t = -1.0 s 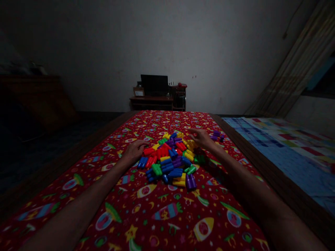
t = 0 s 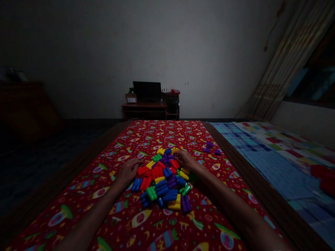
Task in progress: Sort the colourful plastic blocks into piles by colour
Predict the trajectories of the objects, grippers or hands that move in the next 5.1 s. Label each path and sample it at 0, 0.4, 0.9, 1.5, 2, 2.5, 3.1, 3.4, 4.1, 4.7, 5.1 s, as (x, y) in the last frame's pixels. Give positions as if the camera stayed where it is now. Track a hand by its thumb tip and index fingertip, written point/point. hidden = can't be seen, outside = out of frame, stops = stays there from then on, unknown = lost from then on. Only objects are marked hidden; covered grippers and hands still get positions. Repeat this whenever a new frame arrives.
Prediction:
purple plastic block: (171, 156) (171, 157) (209, 145) hidden hidden hidden hidden hidden hidden hidden hidden
purple plastic block: (164, 160) (164, 160) (164, 160) (164, 160) (193, 143) (210, 146) hidden hidden hidden hidden hidden
purple plastic block: hidden hidden hidden hidden (174, 159) (174, 159) (186, 144) (204, 148) hidden hidden hidden
purple plastic block: hidden hidden hidden hidden (165, 159) (165, 159) (165, 159) (165, 159) (165, 156) (204, 146) hidden
right hand: (175, 158)/(173, 158) (175, 159)/(173, 158) (211, 145)/(211, 144) (166, 163)/(164, 163) (195, 144)/(192, 146) (211, 141)/(210, 143) (188, 144)/(187, 148) (206, 145)/(208, 146) (165, 162)/(164, 158) (206, 142)/(204, 139) (167, 161)/(165, 161)

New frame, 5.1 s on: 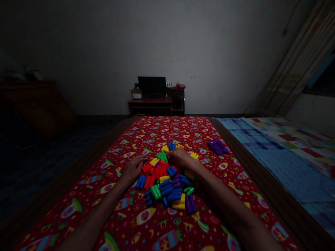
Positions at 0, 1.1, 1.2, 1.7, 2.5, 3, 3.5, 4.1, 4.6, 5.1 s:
purple plastic block: (170, 155) (210, 140) (209, 142) hidden hidden hidden hidden hidden hidden hidden
purple plastic block: (176, 181) (176, 181) (176, 181) hidden hidden (212, 144) hidden hidden hidden hidden
purple plastic block: hidden hidden hidden hidden hidden hidden hidden (159, 163) (190, 141) (207, 147)
green plastic block: (156, 192) (156, 192) (156, 192) (156, 192) (156, 192) (156, 192) (156, 192) (156, 192) (153, 186) (150, 181)
left hand: (143, 161)/(148, 161) (143, 161)/(148, 161) (143, 161)/(148, 161) (143, 161)/(148, 161) (143, 161)/(149, 161) (143, 161)/(148, 161) (143, 161)/(148, 161) (159, 164)/(160, 163) (167, 170)/(173, 163) (178, 196)/(186, 183)
right hand: (172, 158)/(169, 159) (209, 137)/(207, 136) (212, 139)/(210, 139) (172, 167)/(175, 167) (175, 186)/(171, 181) (213, 143)/(214, 139) (203, 140)/(200, 140) (172, 166)/(168, 167) (192, 141)/(189, 141) (205, 139)/(203, 140)

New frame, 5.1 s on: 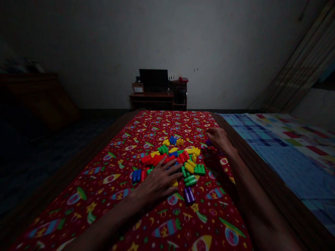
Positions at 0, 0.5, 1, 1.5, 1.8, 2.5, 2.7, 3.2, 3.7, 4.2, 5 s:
purple plastic block: (189, 195) (203, 164) (213, 142) hidden hidden hidden hidden hidden hidden hidden hidden
yellow plastic block: hidden hidden hidden hidden hidden hidden hidden hidden hidden (169, 150) (189, 139)
yellow plastic block: hidden (156, 164) (156, 164) (156, 164) (156, 164) (156, 164) (156, 164) (155, 167) (153, 172) stops
yellow plastic block: hidden hidden hidden hidden hidden hidden hidden (164, 181) (164, 185) (163, 188) (163, 188)
green plastic block: (190, 181) (190, 181) (190, 181) (190, 181) (190, 181) (190, 181) (190, 181) (190, 188) (191, 192) stops
green plastic block: (151, 174) (148, 169) (148, 168) (148, 168) (148, 168) (148, 168) (148, 168) (147, 171) (145, 174) (143, 178) (143, 178)
left hand: (178, 189)/(186, 176) (149, 148)/(156, 147) (140, 149)/(148, 150) (141, 149)/(148, 150) (142, 149)/(148, 151) (142, 149)/(148, 152) (142, 150)/(148, 152) (139, 147)/(145, 145) (138, 147)/(145, 145) (138, 147)/(144, 146) (138, 147)/(145, 148)
right hand: (207, 134)/(204, 135) (186, 204)/(181, 196) (210, 144)/(206, 139) (224, 141)/(222, 138) (226, 154)/(227, 156) (212, 148)/(212, 152) (201, 147)/(200, 150) (174, 148)/(169, 143) (162, 141)/(157, 144) (170, 153)/(174, 156) (185, 161)/(182, 162)

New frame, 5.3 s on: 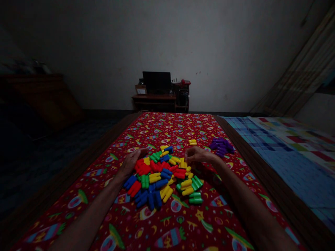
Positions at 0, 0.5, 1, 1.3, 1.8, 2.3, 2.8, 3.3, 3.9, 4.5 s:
yellow plastic block: (174, 160) (176, 161) (191, 143) hidden hidden hidden hidden hidden hidden hidden
yellow plastic block: (189, 172) (189, 172) (189, 172) (189, 172) (190, 146) (188, 143) hidden hidden hidden hidden
yellow plastic block: (164, 148) (164, 148) (164, 148) (164, 148) (164, 148) (164, 148) (165, 141) hidden hidden hidden
yellow plastic block: (164, 153) (164, 153) (164, 153) (164, 153) (164, 153) (164, 153) (164, 153) (164, 153) (172, 144) (197, 142)
right hand: (186, 160)/(186, 160) (179, 158)/(179, 157) (192, 147)/(189, 142) (190, 150)/(188, 149) (189, 147)/(185, 145) (182, 141)/(178, 141) (166, 144)/(164, 141) (180, 137)/(181, 140) (174, 145)/(173, 147) (196, 133)/(198, 139)

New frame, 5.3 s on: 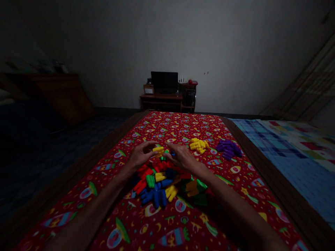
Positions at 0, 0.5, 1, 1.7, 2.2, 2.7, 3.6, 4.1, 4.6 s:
yellow plastic block: (158, 149) (193, 144) hidden hidden hidden hidden hidden hidden hidden
yellow plastic block: (160, 176) (160, 176) (161, 175) (202, 145) hidden hidden hidden hidden hidden
yellow plastic block: (192, 188) (192, 188) (192, 188) (192, 188) (192, 188) (197, 170) (205, 147) hidden hidden
yellow plastic block: (176, 179) (176, 179) (176, 179) (176, 179) hidden hidden hidden hidden (184, 167)
left hand: (160, 153)/(159, 145) (159, 157)/(161, 156) (162, 178)/(160, 175) (160, 155)/(161, 156) (176, 198)/(180, 187) (173, 176)/(177, 172) (173, 173)/(171, 173) (180, 170)/(178, 164) (175, 175)/(178, 166)
right hand: (166, 155)/(163, 147) (193, 148)/(191, 149) (178, 154)/(176, 157) (207, 148)/(206, 151) (203, 143)/(203, 145) (194, 192)/(188, 187) (206, 148)/(204, 148) (185, 171)/(180, 170) (189, 163)/(187, 166)

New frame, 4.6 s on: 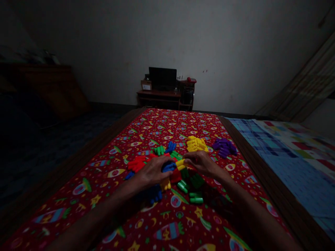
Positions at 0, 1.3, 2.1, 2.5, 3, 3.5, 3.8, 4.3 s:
yellow plastic block: (166, 185) (173, 162) (201, 153) hidden hidden hidden hidden hidden
green plastic block: (196, 181) (196, 181) (196, 181) (194, 185) (238, 168) (242, 171) stops
green plastic block: (196, 198) (196, 198) (196, 198) (196, 196) (197, 192) (211, 179) (237, 174) (241, 181)
left hand: (171, 172)/(174, 163) (172, 162)/(172, 155) (148, 147)/(151, 147) (150, 147)/(156, 148) (151, 150)/(155, 150) (151, 152)/(155, 152) stops
right hand: (185, 160)/(184, 163) (176, 164)/(175, 168) (203, 150)/(207, 155) (196, 194)/(190, 182) (232, 168)/(232, 164) (214, 185)/(210, 188) (238, 176)/(235, 175) (190, 179)/(183, 172)

